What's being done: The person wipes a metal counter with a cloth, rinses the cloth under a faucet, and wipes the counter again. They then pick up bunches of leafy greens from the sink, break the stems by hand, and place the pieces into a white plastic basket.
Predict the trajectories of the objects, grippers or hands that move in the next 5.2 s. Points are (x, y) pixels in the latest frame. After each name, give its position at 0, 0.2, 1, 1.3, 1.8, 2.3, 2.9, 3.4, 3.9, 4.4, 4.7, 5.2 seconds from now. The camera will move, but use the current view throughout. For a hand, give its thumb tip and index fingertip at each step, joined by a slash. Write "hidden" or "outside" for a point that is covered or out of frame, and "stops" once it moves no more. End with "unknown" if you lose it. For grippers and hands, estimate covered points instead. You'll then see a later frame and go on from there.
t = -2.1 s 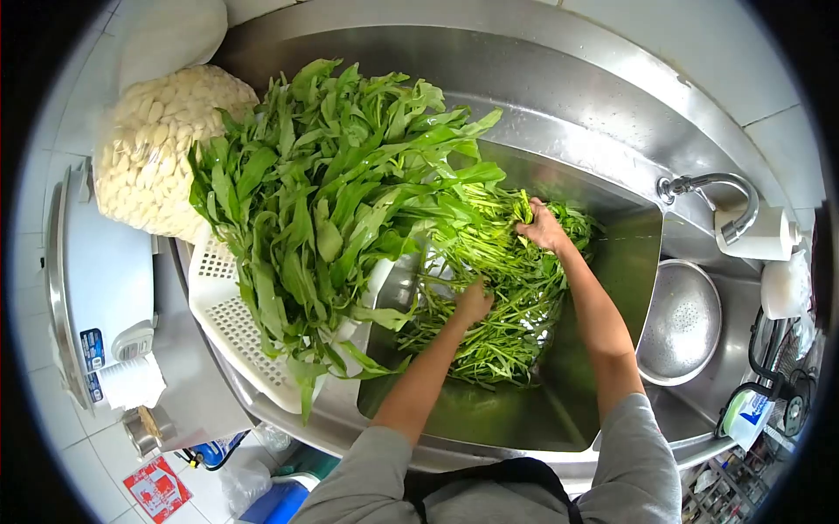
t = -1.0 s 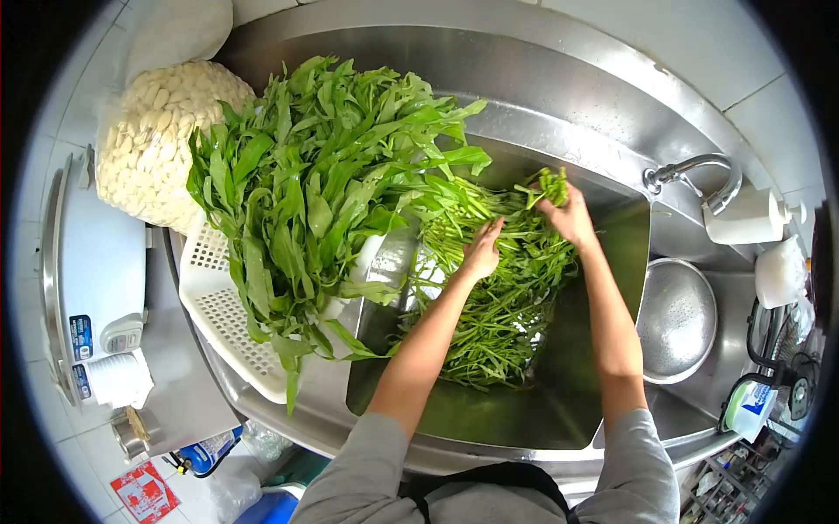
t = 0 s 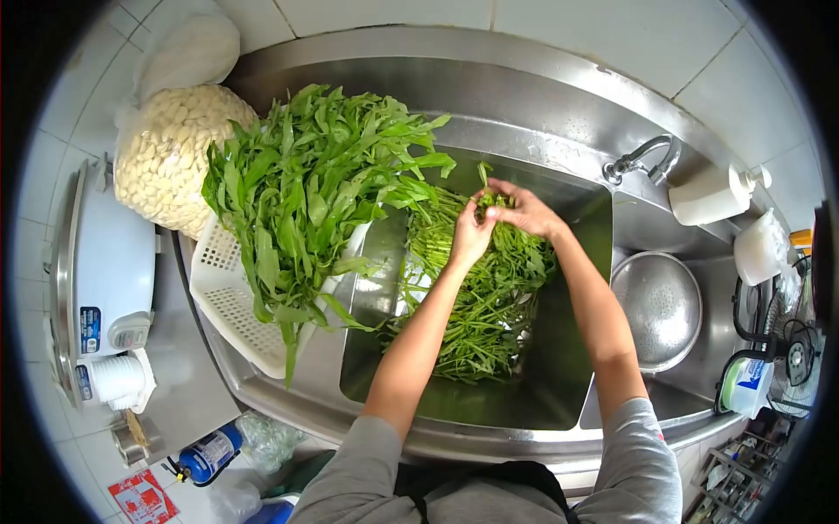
bunch of water spinach: (505, 229) (488, 225) (530, 209) (544, 203) (682, 122) (614, 215) (635, 298) (628, 303) (647, 353) (715, 441) (708, 429) (671, 348)
left hand: (495, 210)/(487, 190) (478, 205)/(476, 194) (495, 197)/(461, 184) (456, 196)/(437, 205) (452, 201)/(430, 212) (534, 247)/(531, 238) (546, 313)/(549, 286) (521, 309)/(511, 298) (610, 336)/(604, 327) (706, 394)/(694, 401) (709, 329)/(691, 345) (649, 308)/(623, 286)
right hand: (488, 215)/(489, 178) (482, 242)/(488, 191) (523, 197)/(519, 188) (544, 185)/(537, 176) (708, 69)/(680, 58) (624, 158)/(621, 151) (663, 225)/(648, 208) (650, 236)/(642, 228) (702, 288)/(692, 282) (769, 416)/(758, 403) (761, 387)/(750, 373) (710, 279)/(691, 261)

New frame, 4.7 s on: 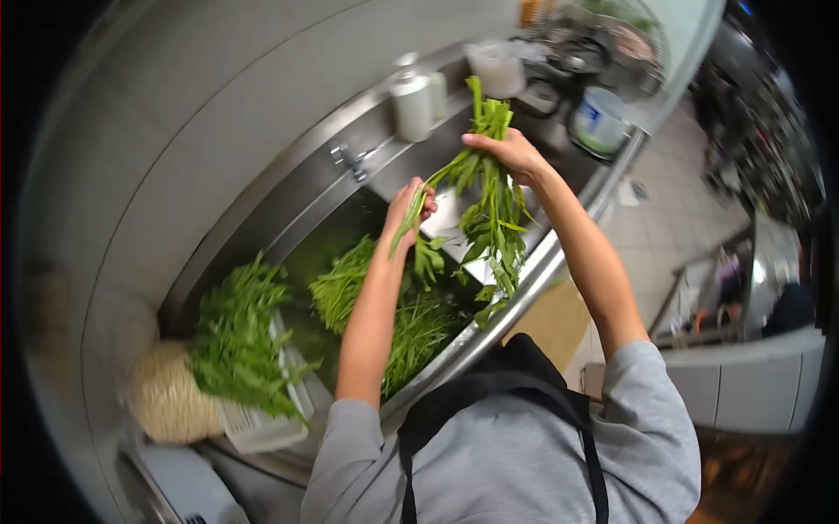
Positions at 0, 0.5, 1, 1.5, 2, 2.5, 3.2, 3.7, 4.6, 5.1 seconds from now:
bunch of water spinach: (493, 190) (385, 212) (391, 208) (394, 194) (398, 219) (409, 224) (399, 228) (381, 238) (375, 243) (373, 244)
left hand: (419, 172)/(428, 188) (347, 221)/(341, 227) (305, 286)/(305, 291) (339, 313)/(331, 317) (370, 253)/(365, 262) (404, 255)/(394, 258) (373, 265)/(371, 271) (326, 278)/(329, 286) (375, 280)/(371, 283) (348, 288)/(353, 291)
right hand: (466, 136)/(469, 141) (338, 185)/(345, 184) (351, 192)/(355, 189) (357, 156)/(359, 159) (357, 187)/(367, 185) (369, 177)/(382, 184) (349, 194)/(366, 195) (358, 237)/(362, 231) (330, 208)/(343, 219) (323, 224)/(349, 227)

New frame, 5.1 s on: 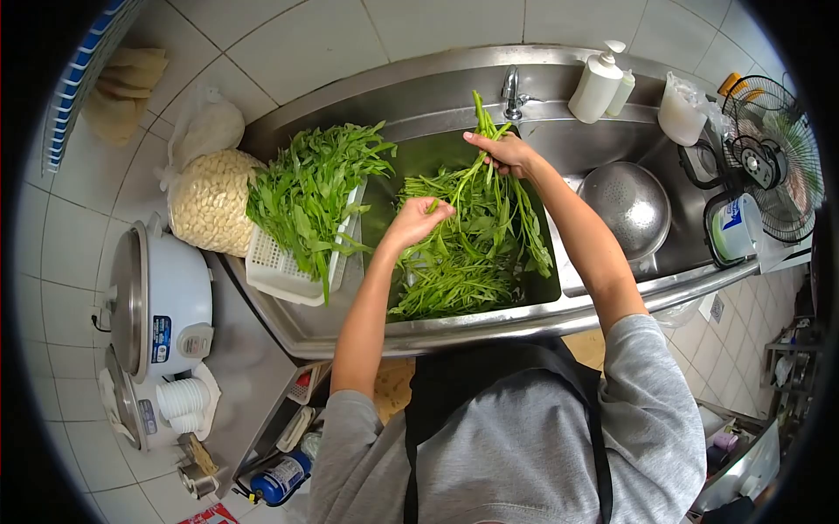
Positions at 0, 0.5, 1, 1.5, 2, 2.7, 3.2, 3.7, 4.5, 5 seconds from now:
bunch of water spinach: (498, 181) (499, 184) (495, 185) (504, 185) (518, 193) (496, 188) (499, 192) (499, 186) (483, 183) (481, 187)
left hand: (452, 204)/(453, 210) (446, 189)/(445, 195) (463, 185)/(458, 186) (416, 179)/(425, 182) (431, 194)/(421, 196) (483, 212)/(475, 211) (474, 217)/(469, 217) (460, 248)/(453, 249) (449, 219)/(444, 220) (403, 200)/(407, 215)
right hand: (464, 134)/(486, 152) (467, 132)/(492, 153) (460, 134)/(483, 155) (470, 140)/(485, 155) (482, 160)/(487, 171) (479, 136)/(481, 158) (467, 148)/(490, 170) (469, 134)/(493, 157) (451, 135)/(474, 159) (446, 141)/(468, 167)

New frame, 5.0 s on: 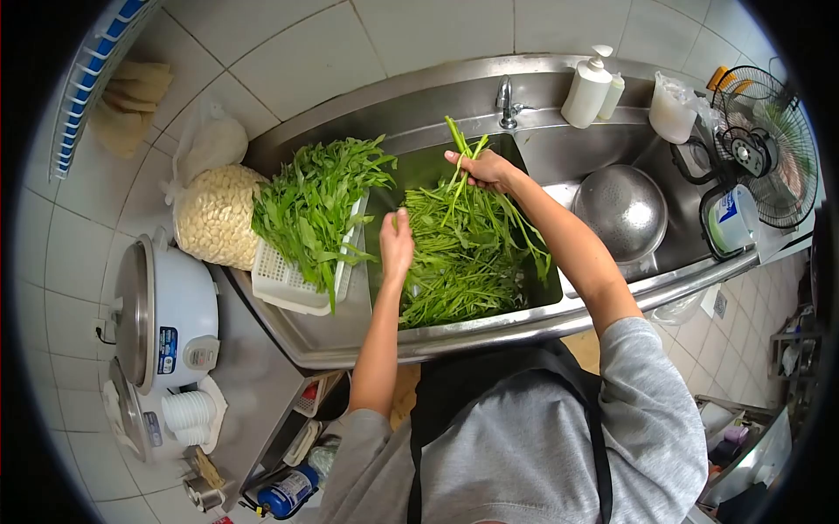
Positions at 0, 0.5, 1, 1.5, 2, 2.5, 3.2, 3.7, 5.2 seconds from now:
bunch of water spinach: (480, 194) (503, 200) (496, 202) (490, 203) (475, 200) (490, 192) (494, 191) (493, 204) (452, 157)
left hand: (405, 208)/(410, 223) (410, 217)/(410, 222) (481, 217)/(472, 218) (466, 204)/(468, 205) (455, 199)/(456, 206) (404, 217)/(415, 220) (483, 238)/(478, 239) (407, 244)/(409, 258) (425, 203)/(419, 213)
right hand: (444, 151)/(466, 175) (465, 163)/(475, 179) (465, 148)/(470, 169) (462, 151)/(475, 168) (451, 160)/(474, 175) (471, 139)/(476, 158) (478, 135)/(480, 152) (458, 170)/(473, 191) (441, 145)/(452, 146)

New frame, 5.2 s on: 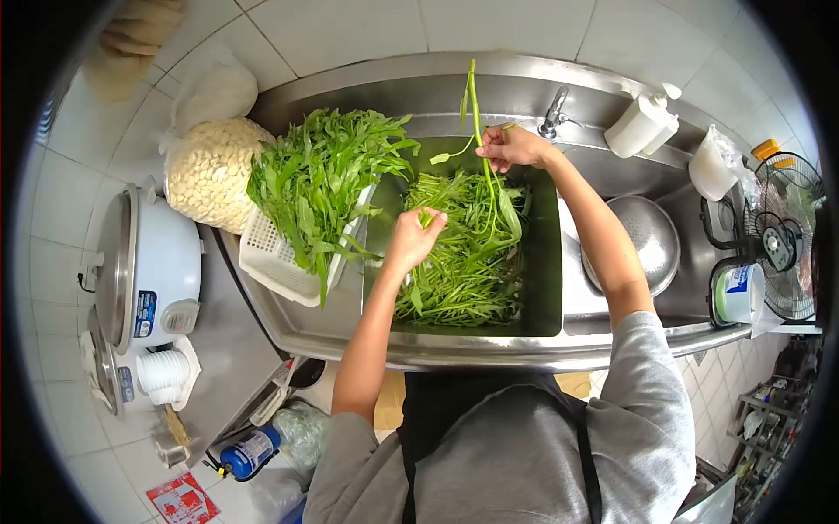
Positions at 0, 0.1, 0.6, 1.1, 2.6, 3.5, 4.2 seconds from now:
bunch of water spinach: (486, 164) (484, 168) (465, 186) (464, 193) (464, 260) hidden hidden
small bunch of water spinach: hidden hidden hidden hidden hidden (434, 195) (476, 165)
left hand: (446, 213)/(436, 219) (449, 208)/(439, 211) (479, 210)/(477, 214) (460, 201)/(464, 214) (411, 233)/(402, 241) (421, 265)/(416, 276) (448, 209)/(443, 214)
right hand: (476, 148)/(488, 151) (473, 153)/(486, 156) (459, 170)/(472, 174) (461, 174)/(470, 181) (473, 274)/(478, 270) (434, 197)/(430, 191) (462, 156)/(472, 150)

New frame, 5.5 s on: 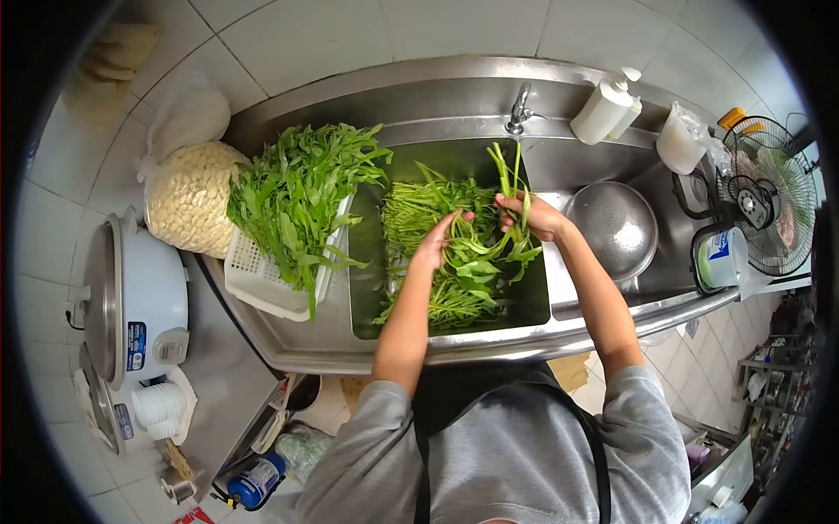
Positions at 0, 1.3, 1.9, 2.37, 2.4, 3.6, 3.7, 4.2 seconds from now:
small bunch of water spinach: (501, 233) (524, 224) (508, 226) (497, 244) (493, 246) (493, 259) (489, 246) (498, 228)
left hand: (454, 212)/(461, 220) (418, 281)/(404, 273) (492, 259)/(486, 262) (447, 257)/(441, 266) (444, 258)/(437, 267) (383, 270)/(373, 265) (388, 265)/(379, 260) (425, 243)/(418, 243)
right hand: (497, 195)/(498, 204) (520, 171)/(517, 181) (495, 177)/(495, 186) (480, 199)/(486, 205) (477, 203)/(483, 210) (473, 231)/(467, 241) (481, 222)/(472, 229) (492, 206)/(487, 210)

